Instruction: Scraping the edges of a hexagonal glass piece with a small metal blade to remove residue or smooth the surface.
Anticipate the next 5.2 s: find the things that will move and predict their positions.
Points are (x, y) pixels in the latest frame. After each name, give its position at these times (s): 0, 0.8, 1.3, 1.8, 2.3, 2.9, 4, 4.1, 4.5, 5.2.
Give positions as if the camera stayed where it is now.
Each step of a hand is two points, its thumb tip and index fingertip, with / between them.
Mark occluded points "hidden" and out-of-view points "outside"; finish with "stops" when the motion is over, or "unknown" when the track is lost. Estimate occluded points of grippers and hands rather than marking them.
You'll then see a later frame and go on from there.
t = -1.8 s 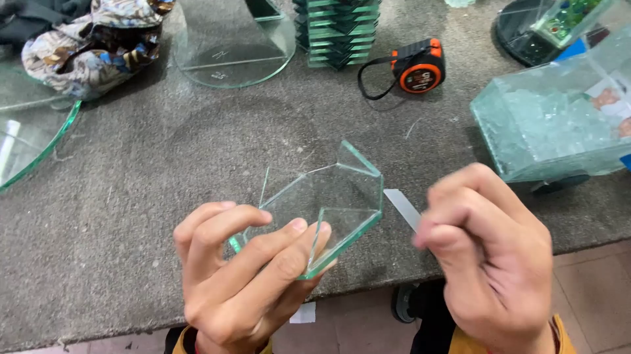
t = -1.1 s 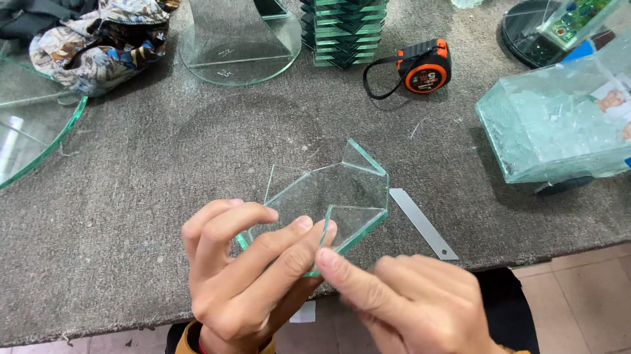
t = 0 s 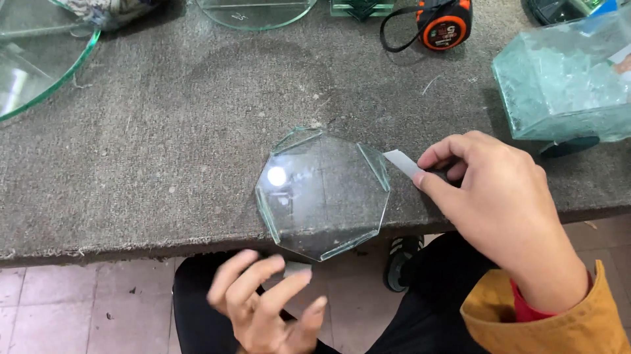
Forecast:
polygonal glass piece with triangular tabs: (323, 195) (323, 198) (315, 220) (317, 251) (317, 269) (343, 293) outside outside outside outside
small metal utility blade: (410, 168) (425, 198) (394, 284) outside hidden hidden outside outside outside outside
left hand: (320, 298)/(308, 277) (312, 246)/(324, 258) (303, 267)/(306, 245) (271, 272)/(290, 267) (261, 267)/(294, 255) (267, 292)/(313, 244) outside/(368, 281) outside/(370, 280) outside/(372, 288) outside/(376, 289)
right hand: (419, 181)/(421, 177) (450, 188)/(448, 181) (427, 267)/(426, 263) (363, 291)/(363, 307) (392, 242)/(376, 249) (370, 342)/(336, 301) outside/(404, 343) outside/(382, 329) (387, 345)/(367, 320) outside

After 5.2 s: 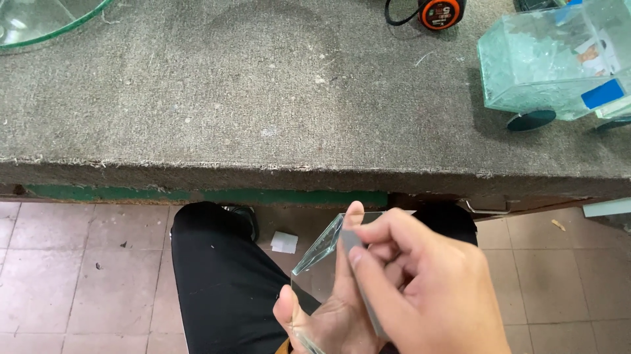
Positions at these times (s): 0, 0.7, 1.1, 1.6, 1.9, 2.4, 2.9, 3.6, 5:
polygonal glass piece with triangular tabs: (347, 287) (348, 289) (350, 287) (352, 289) (352, 287) (354, 287) (357, 289) (356, 284) (358, 295)
small metal utility blade: (358, 261) (355, 244) (345, 260) (351, 245) (340, 260) hidden hidden hidden (358, 246)
left hand: (283, 286)/(359, 211) (287, 292)/(359, 210) (286, 292)/(356, 211) (291, 293)/(356, 208) (283, 289)/(353, 213) (286, 292)/(356, 216) (293, 296)/(354, 214) (287, 285)/(357, 213) (290, 293)/(367, 210)
right hand: (361, 255)/(361, 256) (364, 252)/(356, 250) (354, 270)/(353, 269) (366, 253)/(355, 248) (350, 268)/(346, 264) (349, 271)/(341, 259) (346, 280)/(338, 272) (351, 270)/(347, 266) (368, 247)/(369, 254)

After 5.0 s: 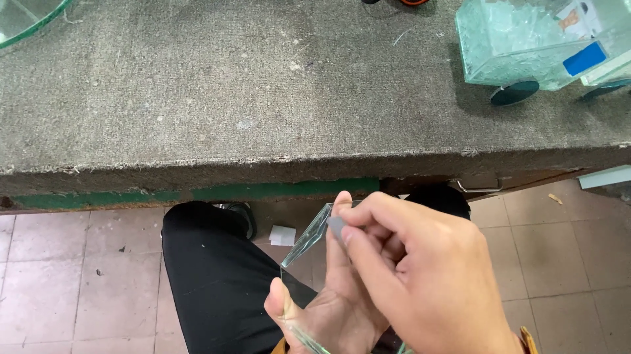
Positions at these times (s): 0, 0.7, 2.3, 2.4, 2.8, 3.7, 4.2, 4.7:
polygonal glass piece with triangular tabs: (343, 280) (345, 279) (353, 259) (356, 257) (346, 241) (352, 268) (349, 270) (330, 264)
small metal utility blade: (338, 231) (339, 230) hidden (486, 303) (480, 299) (462, 290) (437, 276) (426, 297)
left hand: (273, 284)/(350, 194) (275, 285)/(347, 196) (397, 334)/(376, 206) (399, 329)/(384, 209) (378, 317)/(383, 204) outside/(338, 199) outside/(340, 200) (326, 337)/(317, 191)

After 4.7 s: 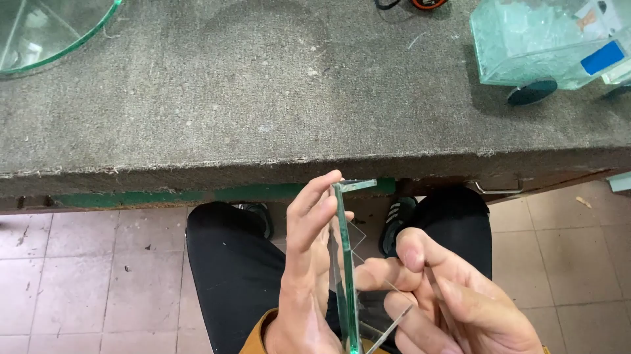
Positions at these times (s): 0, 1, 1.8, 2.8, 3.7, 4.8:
polygonal glass piece with triangular tabs: (350, 273) (336, 291) (338, 288) outside outside (334, 4)
small metal utility blade: (444, 307) (415, 302) (442, 293) (364, 59) (366, 73) (372, 67)
left hand: (347, 343)/(336, 203) outside/(355, 224) outside/(375, 226) (294, 16)/outside (301, 33)/outside (308, 48)/outside
right hand: (440, 278)/(420, 266) (413, 277)/(398, 268) (427, 268)/(417, 262) (365, 47)/(357, 44) (360, 56)/(361, 62) (358, 48)/(361, 60)

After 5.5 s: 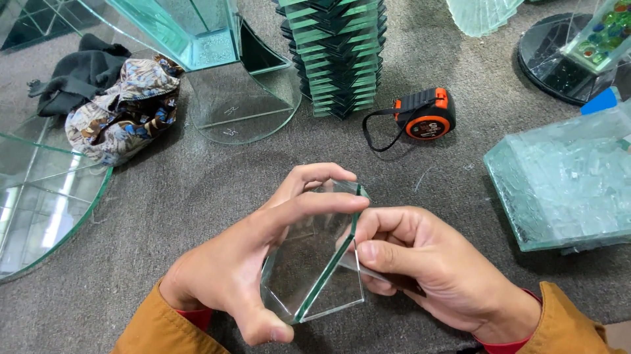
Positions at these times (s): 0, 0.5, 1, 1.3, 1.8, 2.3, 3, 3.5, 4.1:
polygonal glass piece with triangular tabs: (315, 254) (320, 253) (334, 254) (338, 255) (337, 255) (336, 255) (342, 255) (347, 254) (351, 253)
small metal utility blade: (380, 275) (383, 279) (372, 281) (370, 289) (364, 295) (364, 288) (367, 280) (381, 270) (379, 273)
left hand: (290, 339)/(360, 211) (292, 339)/(362, 211) (314, 343)/(366, 213) (316, 345)/(366, 214) (315, 347)/(365, 215) (313, 349)/(364, 213) (324, 326)/(365, 210) (327, 319)/(366, 212) (346, 301)/(368, 215)
right hand: (357, 254)/(364, 260) (362, 253)/(362, 258) (356, 263)/(350, 259) (350, 266)/(349, 270) (350, 269)/(348, 277) (348, 268)/(342, 276) (355, 256)/(350, 262) (360, 246)/(355, 250) (361, 247)/(354, 252)

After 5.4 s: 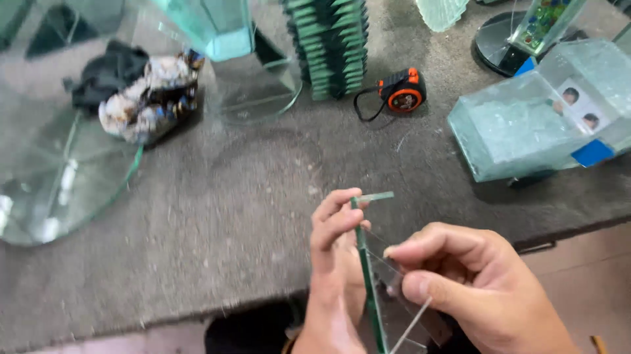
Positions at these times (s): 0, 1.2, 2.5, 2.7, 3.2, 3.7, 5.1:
polygonal glass piece with triangular tabs: (375, 280) outside outside outside outside outside outside
small metal utility blade: (406, 293) outside outside outside outside outside outside
left hand: (367, 297)/(360, 218) outside outside/(345, 348) outside/(344, 349) outside outside outside
right hand: (403, 280)/(391, 258) outside outside outside outside outside outside

